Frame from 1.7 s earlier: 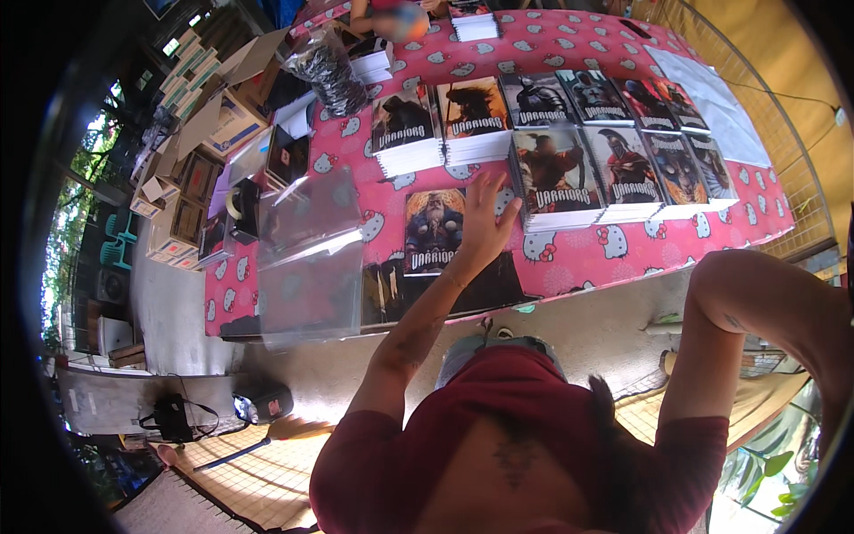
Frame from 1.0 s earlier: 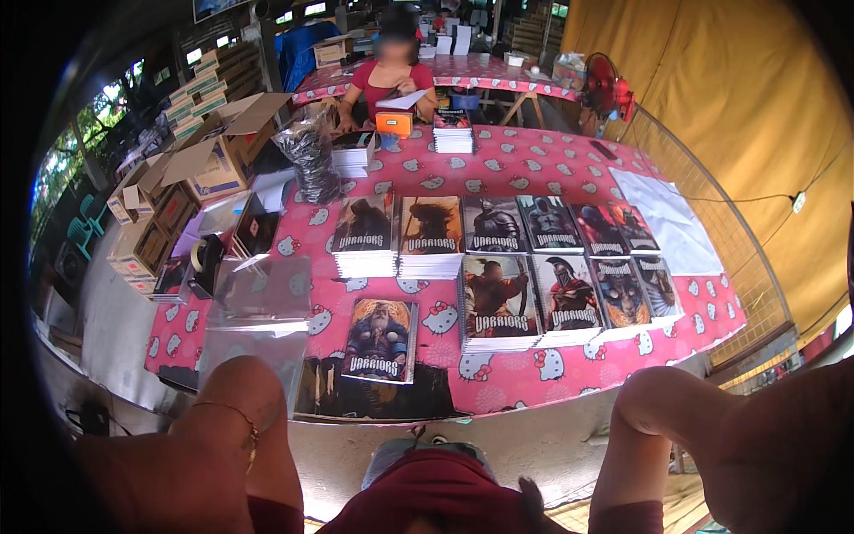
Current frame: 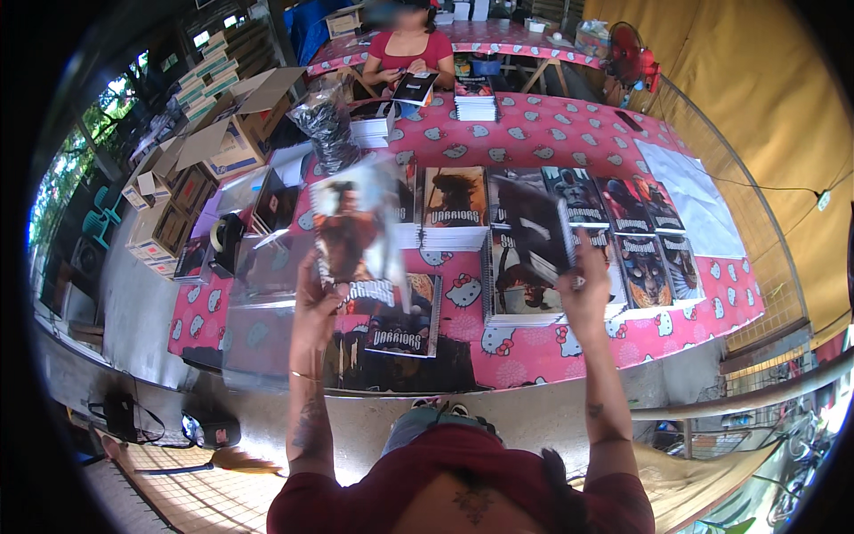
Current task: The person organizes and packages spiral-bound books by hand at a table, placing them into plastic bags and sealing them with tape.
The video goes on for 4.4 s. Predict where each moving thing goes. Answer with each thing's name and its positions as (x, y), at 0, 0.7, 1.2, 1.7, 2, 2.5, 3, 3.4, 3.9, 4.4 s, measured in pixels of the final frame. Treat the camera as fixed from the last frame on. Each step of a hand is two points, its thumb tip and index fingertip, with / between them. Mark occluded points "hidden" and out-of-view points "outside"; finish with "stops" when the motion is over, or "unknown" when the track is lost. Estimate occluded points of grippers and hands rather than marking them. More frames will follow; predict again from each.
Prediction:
archer cover spiral notebook: (358, 234) (395, 314) hidden hidden hidden hidden hidden hidden hidden hidden
spartan cover spiral notebook: (531, 234) (433, 316) hidden hidden hidden hidden hidden hidden hidden hidden
hooded figure spiral notebook: (404, 195) (388, 193) (381, 291) (402, 316) (402, 316) (402, 316) hidden hidden hidden hidden
orange cover spiral notebook: (454, 196) (451, 194) (420, 319) (433, 314) (441, 311) (441, 311) hidden hidden hidden hidden
knight cover spiral notebook: (514, 184) (514, 184) (514, 184) (523, 194) (464, 172) (288, 271) (397, 319) (396, 306) (381, 311) (381, 311)
teal warrior spiral notebook: (575, 195) (575, 195) (575, 195) (577, 191) (572, 194) (539, 172) (445, 320) (432, 300) hidden hidden
red ninja spiral notebook: (623, 204) (623, 204) (623, 204) (623, 204) (623, 204) (623, 204) (623, 204) (623, 204) (623, 199) (615, 189)
left hand: (345, 290)/(323, 252) (371, 223)/(351, 212) (359, 311)/(361, 282) (506, 207)/(488, 200) (441, 187)/(438, 175) (309, 269)/(332, 256) (371, 313)/(358, 290) (374, 303)/(364, 284) (571, 220)/(562, 201) (598, 182)/(599, 183)
right hand: (561, 275)/(567, 234) (447, 230)/(443, 212) (452, 294)/(442, 286) (553, 203)/(564, 200) (562, 193)/(564, 183) (559, 187)/(558, 172) (449, 317)/(456, 294) (419, 318)/(436, 290) (636, 206)/(641, 195) (636, 216)/(644, 202)

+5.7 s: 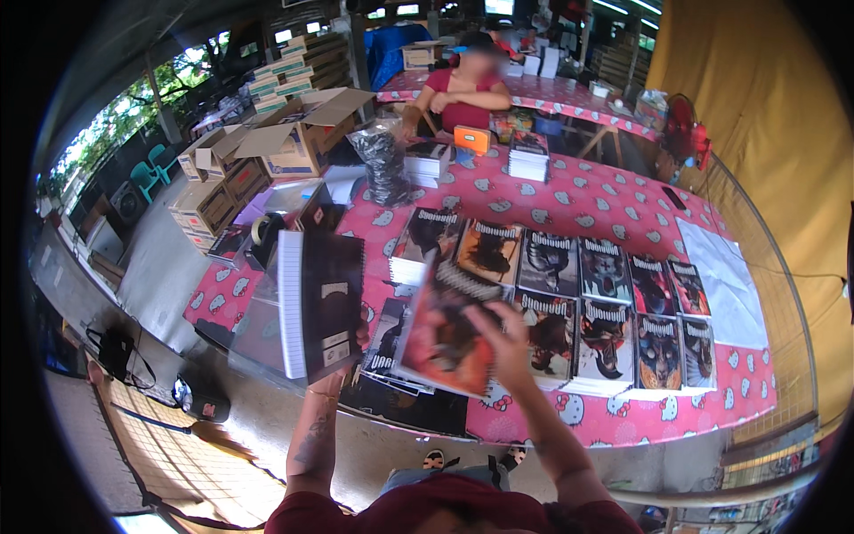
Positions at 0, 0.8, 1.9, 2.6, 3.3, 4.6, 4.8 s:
red ninja spiral notebook: (320, 304) (428, 341) hidden hidden hidden hidden hidden
fiery red warrior spiral notebook: (451, 324) (456, 353) hidden hidden hidden hidden hidden
viking cover spiral notebook: (658, 351) (664, 353) (401, 339) hidden hidden hidden hidden
feather headdress spiral notebook: (698, 352) (697, 358) (441, 342) hidden hidden hidden hidden
archer cover spiral notebook: (544, 335) (544, 335) (540, 334) (383, 336) (411, 343) hidden hidden
spartan cover spiral notebook: (606, 342) (606, 342) (603, 341) (433, 351) hidden hidden hidden
hooded figure spiral notebook: (427, 235) (427, 235) (427, 235) (427, 235) (435, 236) (412, 339) (412, 339)
orange cover spiral notebook: (487, 251) (487, 251) (487, 251) (487, 251) (499, 255) (441, 348) (441, 348)
knight cover spiral notebook: (550, 263) (550, 263) (550, 263) (550, 263) (550, 263) (524, 220) (380, 222)
teal warrior spiral notebook: (604, 271) (604, 271) (604, 271) (604, 271) (604, 271) (620, 267) (608, 254)
left hand: (330, 314)/(350, 305) (649, 396)/(662, 383) (509, 348)/(493, 332) (406, 301)/(411, 281) (412, 271)/(387, 247) (503, 211)/(503, 189) (328, 161)/(337, 132)
right hand: (494, 328)/(480, 311) (706, 363)/(725, 355) (611, 349)/(646, 335) (434, 363)/(452, 340) (502, 292)/(508, 263) (638, 268)/(645, 250) (614, 271)/(623, 244)

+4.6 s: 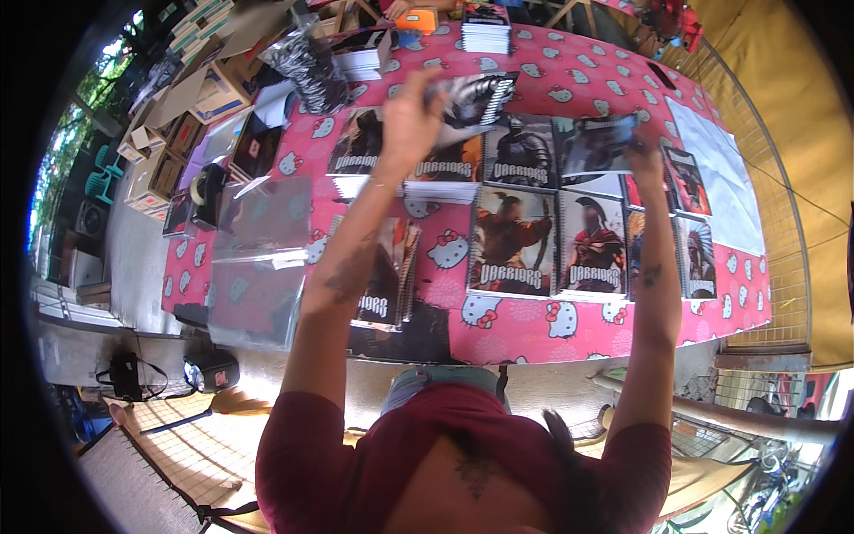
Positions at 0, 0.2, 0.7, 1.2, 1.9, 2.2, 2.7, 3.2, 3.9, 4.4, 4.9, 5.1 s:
knight cover spiral notebook: (470, 104) (269, 173) (354, 270) (354, 270) (354, 270) hidden hidden hidden hidden hidden hidden hidden
teal warrior spiral notebook: (600, 144) (588, 139) (400, 273) (400, 273) hidden hidden hidden hidden hidden hidden hidden hidden
red ninja spiral notebook: (643, 168) (643, 168) (643, 168) (651, 171) (290, 223) (332, 293) (353, 285) (353, 285) hidden hidden hidden hidden
fiery red warrior spiral notebook: (687, 180) (687, 180) (687, 180) (683, 179) (541, 178) (386, 281) (389, 274) hidden hidden hidden hidden hidden
viking cover spiral notebook: (643, 254) (643, 254) (643, 254) (643, 254) (643, 254) (643, 254) (643, 254) (624, 190) (343, 276) hidden hidden hidden
feather headdress spiral notebook: (697, 258) (697, 258) (697, 258) (697, 258) (697, 258) (697, 258) (695, 252) (703, 232) (383, 282) hidden hidden hidden
archer cover spiral notebook: (514, 240) (514, 240) (514, 240) (514, 240) (514, 240) (514, 240) (514, 240) (514, 240) (502, 239) (477, 207) hidden hidden
left hand: (441, 96)/(436, 71) (184, 131)/(183, 92) (388, 196)/(377, 163) (641, 194)/(623, 176) (232, 119)/(236, 63) (368, 234)/(375, 196) (634, 312)/(657, 276) (542, 199)/(552, 170) (382, 338)/(349, 286) (462, 242)/(457, 218) (415, 284)/(397, 242) (433, 288)/(416, 239)
right hand: (623, 146)/(630, 126) (601, 162)/(609, 128) (449, 279)/(463, 248) (698, 180)/(711, 177) (568, 243)/(584, 196) (394, 314)/(401, 282) (681, 243)/(694, 232) (705, 246)/(706, 234) (502, 239)/(506, 215) (567, 248)/(577, 233) (345, 298)/(338, 284) (351, 282)/(348, 271)

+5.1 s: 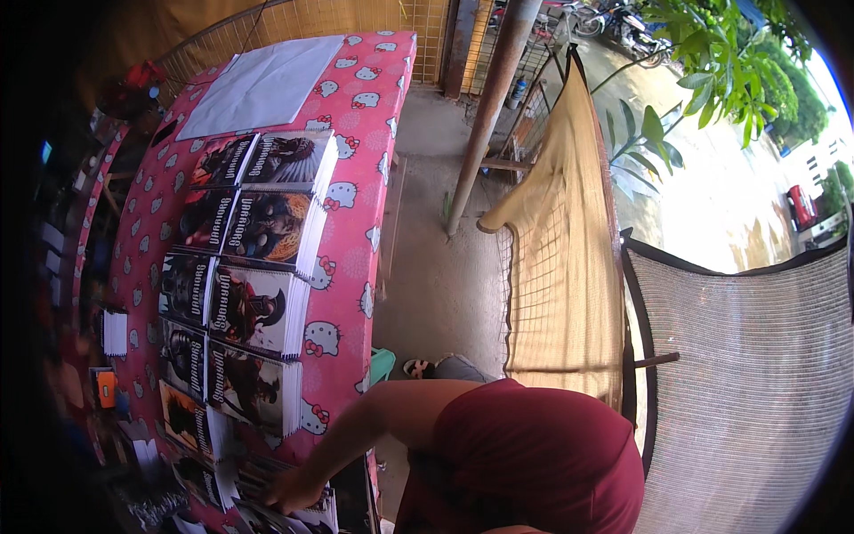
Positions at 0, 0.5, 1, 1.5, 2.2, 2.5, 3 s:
hooded figure spiral notebook: (194, 474) (194, 474) (194, 474) (194, 474) (185, 514) outside (284, 502)
orange cover spiral notebook: (184, 418) (184, 418) (184, 418) (184, 418) (166, 440) (282, 496) (238, 477)
left hand: (276, 473)/(241, 475) (299, 442)/(251, 435) (309, 428)/(268, 421) (232, 469)/(208, 470) outside outside (272, 530)/(266, 532)
right hand: (298, 510)/(290, 509) (347, 444)/(331, 438) (359, 447)/(338, 435) (293, 440)/(276, 440) (166, 436)/(160, 434) (245, 466)/(236, 474) (224, 482)/(220, 474)

